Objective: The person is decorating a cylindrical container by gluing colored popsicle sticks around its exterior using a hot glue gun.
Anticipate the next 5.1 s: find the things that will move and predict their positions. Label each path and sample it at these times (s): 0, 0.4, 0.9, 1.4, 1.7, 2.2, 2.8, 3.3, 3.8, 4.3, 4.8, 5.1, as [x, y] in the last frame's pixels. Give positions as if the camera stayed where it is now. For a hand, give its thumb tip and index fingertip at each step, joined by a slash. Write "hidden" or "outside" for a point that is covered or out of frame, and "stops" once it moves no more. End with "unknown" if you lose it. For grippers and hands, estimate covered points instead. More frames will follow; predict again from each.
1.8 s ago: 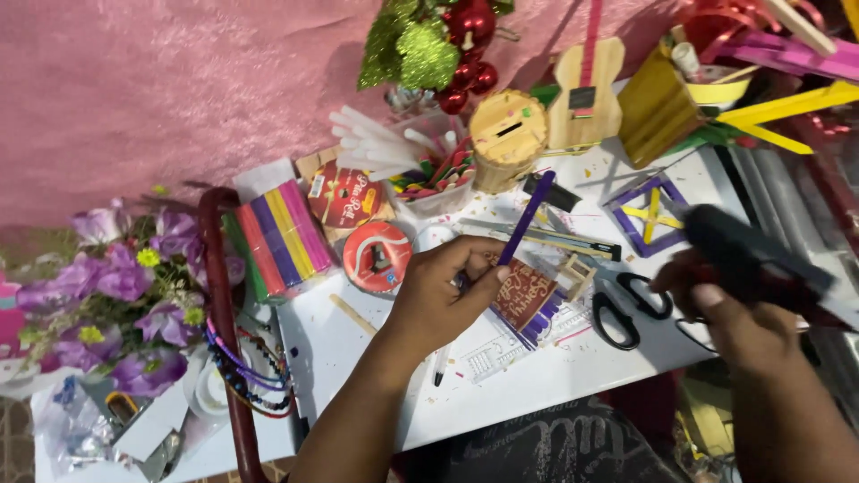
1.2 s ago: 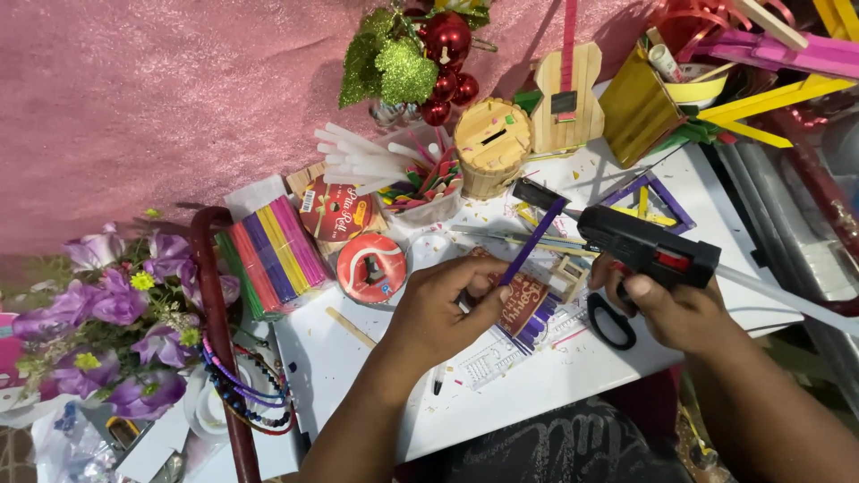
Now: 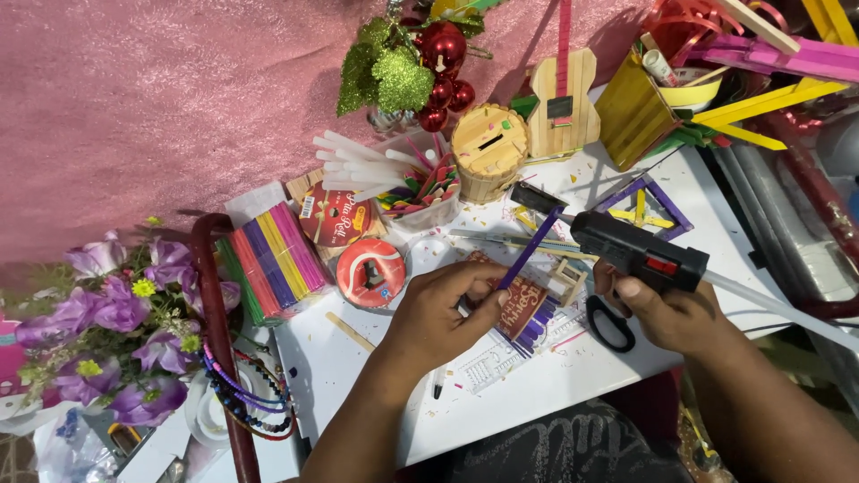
black hot glue gun: [642, 254] [643, 251] [647, 254] [642, 254] [645, 255] [634, 260] [645, 255] [635, 260] [711, 207] [684, 199] [679, 204] [675, 206]
purple popsicle stick: [530, 250] [530, 251] [532, 250] [529, 252] [531, 250] [531, 250] [531, 249] [527, 246] [510, 240] stops
left hand: [501, 299]/[505, 275] [501, 298]/[506, 276] [502, 298]/[508, 277] [501, 299]/[507, 277] [500, 298]/[505, 276] [501, 297]/[508, 276] [501, 298]/[506, 276] [500, 298]/[504, 273] [491, 287]/[490, 267] stops
right hand: [620, 282]/[600, 289] [621, 279]/[599, 287] [623, 282]/[602, 295] [620, 282]/[599, 291] [620, 284]/[600, 296] [611, 290]/[593, 292] [618, 286]/[596, 288] [613, 290]/[598, 285] [709, 233]/[701, 243] [676, 219]/[678, 230] [661, 236]/[694, 254] [653, 239]/[686, 262]

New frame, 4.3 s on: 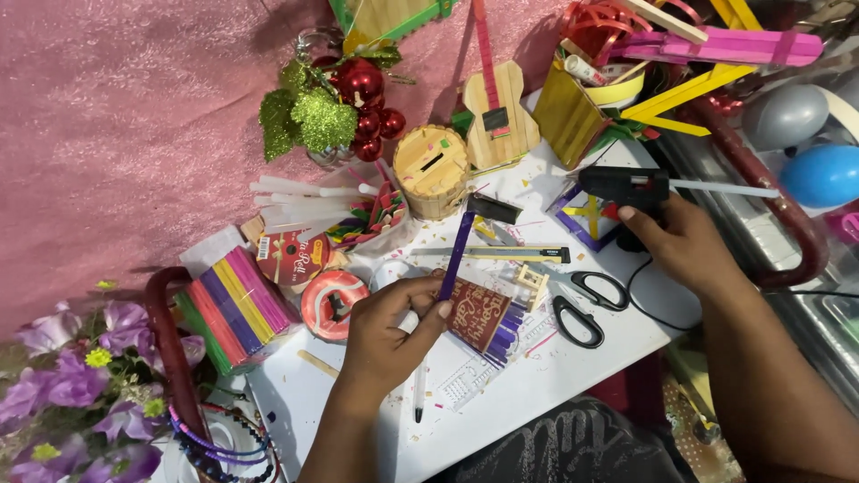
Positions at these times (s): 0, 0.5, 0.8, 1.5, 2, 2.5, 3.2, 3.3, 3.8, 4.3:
black hot glue gun: [628, 189] [626, 194] [621, 197] [612, 204] stops
purple popsicle stick: [456, 258] [456, 257] [454, 257] [456, 260] [478, 286] [505, 249] [516, 262] [529, 254] [512, 263] [473, 288]
brown printed paper cup with purple sticks: [481, 318] [481, 318] [481, 318] [481, 318] [481, 318] [481, 318] [466, 310] [469, 308] [451, 310] [444, 315]
left hand: [446, 305]/[442, 285] [445, 305]/[442, 286] [445, 305]/[439, 287] [440, 307]/[434, 292] [469, 329]/[454, 329] [378, 291]/[393, 280] [431, 327]/[427, 291] [440, 326]/[426, 291] [447, 338]/[417, 246] [437, 321]/[412, 265]
right hand: [624, 210]/[630, 219] [615, 227]/[649, 240] [607, 231]/[642, 249] [624, 235]/[642, 236] [486, 319]/[468, 312] [506, 276]/[494, 273] [529, 293]/[515, 288] [537, 284]/[523, 279] [520, 290]/[510, 281] [519, 303]/[498, 271]

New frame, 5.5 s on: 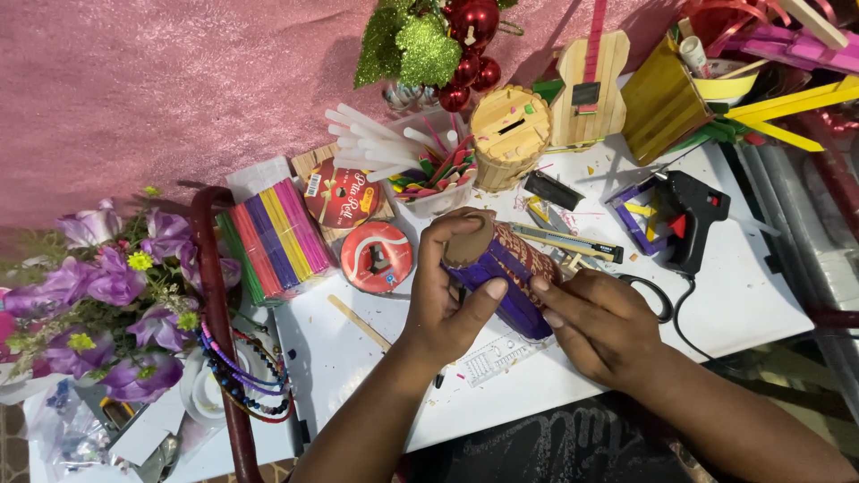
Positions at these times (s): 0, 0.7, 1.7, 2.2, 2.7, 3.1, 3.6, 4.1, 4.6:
purple popsicle stick: [521, 279] [518, 282] [511, 317] [519, 315] [517, 333] [516, 334] [524, 299] [525, 307] hidden
brown printed paper cup with purple sticks: [503, 275] [502, 276] [494, 295] [504, 291] [504, 305] [505, 306] [511, 278] [511, 285] [488, 304]
left hand: [499, 283]/[473, 228] [497, 282]/[472, 230] [510, 295]/[477, 227] [525, 326]/[490, 228] [514, 309]/[479, 215] [525, 330]/[482, 212] [531, 324]/[500, 212] [525, 337]/[501, 224] [444, 264]/[517, 213]
right hand: [557, 307]/[534, 284] [552, 313]/[526, 290] [556, 312]/[533, 301] [536, 306]/[524, 300] [529, 305]/[508, 279] [528, 308]/[515, 289] [537, 292]/[534, 282] [549, 307]/[523, 273] [628, 237]/[615, 251]

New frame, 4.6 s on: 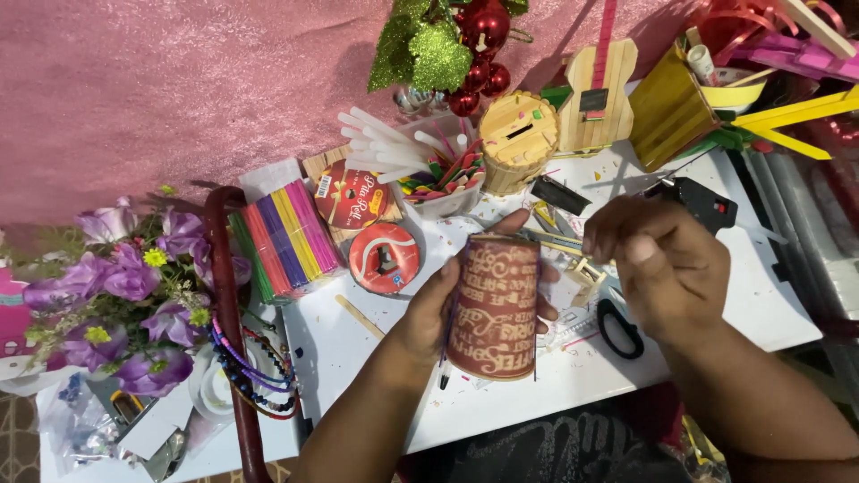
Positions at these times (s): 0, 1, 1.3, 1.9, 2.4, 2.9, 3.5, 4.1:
brown printed paper cup with purple sticks: [495, 306] [513, 313] [539, 328] stops
plastic pack of colored popsicle sticks: [286, 240] [272, 238] [272, 236] [282, 231] [354, 358] [393, 400] [400, 365] [460, 349]
yellow utility knife: [554, 241] [554, 241] [554, 241] [554, 241] [554, 241] [559, 268] [522, 257] [583, 282]
left hand: [454, 265]/[525, 216] [329, 240]/[290, 195] [325, 243]/[271, 195] [332, 255]/[271, 191] [314, 398]/[300, 305] [332, 420]/[366, 382] [369, 380]/[371, 307] [437, 347]/[433, 291]
right hand: [637, 241]/[624, 255] [529, 254]/[531, 255] [525, 260]/[522, 247] [531, 249]/[529, 236] [549, 226]/[542, 220] [535, 239]/[540, 239] [546, 245]/[544, 226] [594, 253]/[588, 231]

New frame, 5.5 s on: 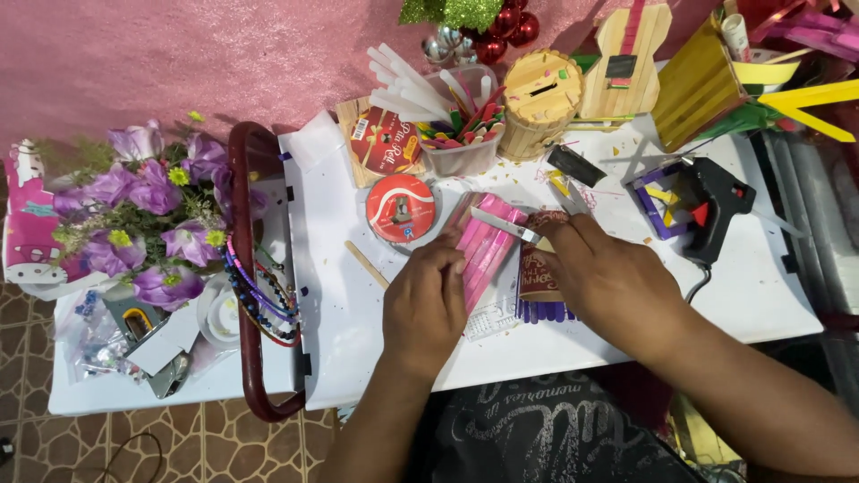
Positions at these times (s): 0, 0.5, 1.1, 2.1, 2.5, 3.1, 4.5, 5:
plastic pack of colored popsicle sticks: [483, 248] [486, 257] [468, 261] [467, 262] [477, 267] stops
yellow utility knife: [533, 237] [542, 223] [545, 255] [541, 281] [519, 257] [534, 256] [540, 293] [541, 280]
left hand: [454, 264]/[457, 257] [469, 271]/[475, 263] [443, 272]/[437, 261] [453, 289]/[457, 293] [463, 306]/[463, 313] [503, 297]/[486, 270] [469, 291]/[461, 293] [447, 290]/[447, 287]
right hand: [539, 259]/[543, 224] [535, 238]/[531, 203] [533, 287]/[513, 234] [566, 307]/[521, 226] [568, 280]/[516, 218] [533, 273]/[509, 228] [553, 313]/[562, 278] [573, 309]/[567, 295]

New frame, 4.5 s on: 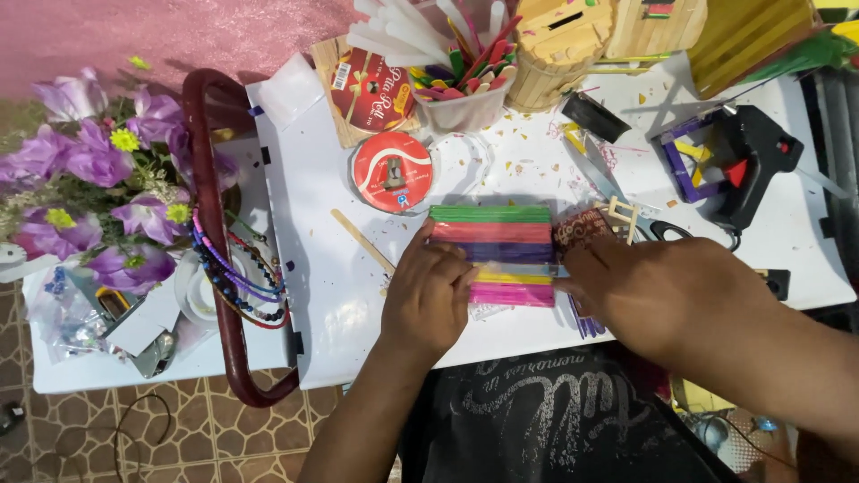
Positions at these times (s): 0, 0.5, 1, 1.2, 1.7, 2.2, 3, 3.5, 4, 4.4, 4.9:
plastic pack of colored popsicle sticks: [491, 254] [490, 250] [490, 255] [490, 254] [480, 257] [455, 253] [450, 242] [402, 234] [432, 269] [453, 263] [452, 264]
yellow utility knife: [553, 271] [554, 254] [547, 272] [533, 263] [524, 239] [457, 244] [519, 222] [515, 297] [541, 239] [511, 245] [586, 89]
left hand: [473, 272]/[465, 273] [449, 273]/[449, 267] [448, 267]/[448, 272] [448, 269]/[447, 269] [394, 261]/[393, 259] [349, 222]/[363, 224] [449, 285]/[372, 180] [454, 285]/[325, 194] [444, 345]/[347, 200] [496, 345]/[393, 200] [447, 354]/[329, 209]
right hand: [569, 295]/[581, 255] [590, 288]/[584, 272] [563, 286]/[575, 278] [563, 273]/[571, 286] [540, 252]/[557, 244] [460, 316]/[452, 197] [488, 301]/[446, 169] [474, 274]/[457, 228] [477, 265]/[465, 216] [482, 237]/[486, 227] [529, 127]/[527, 118]

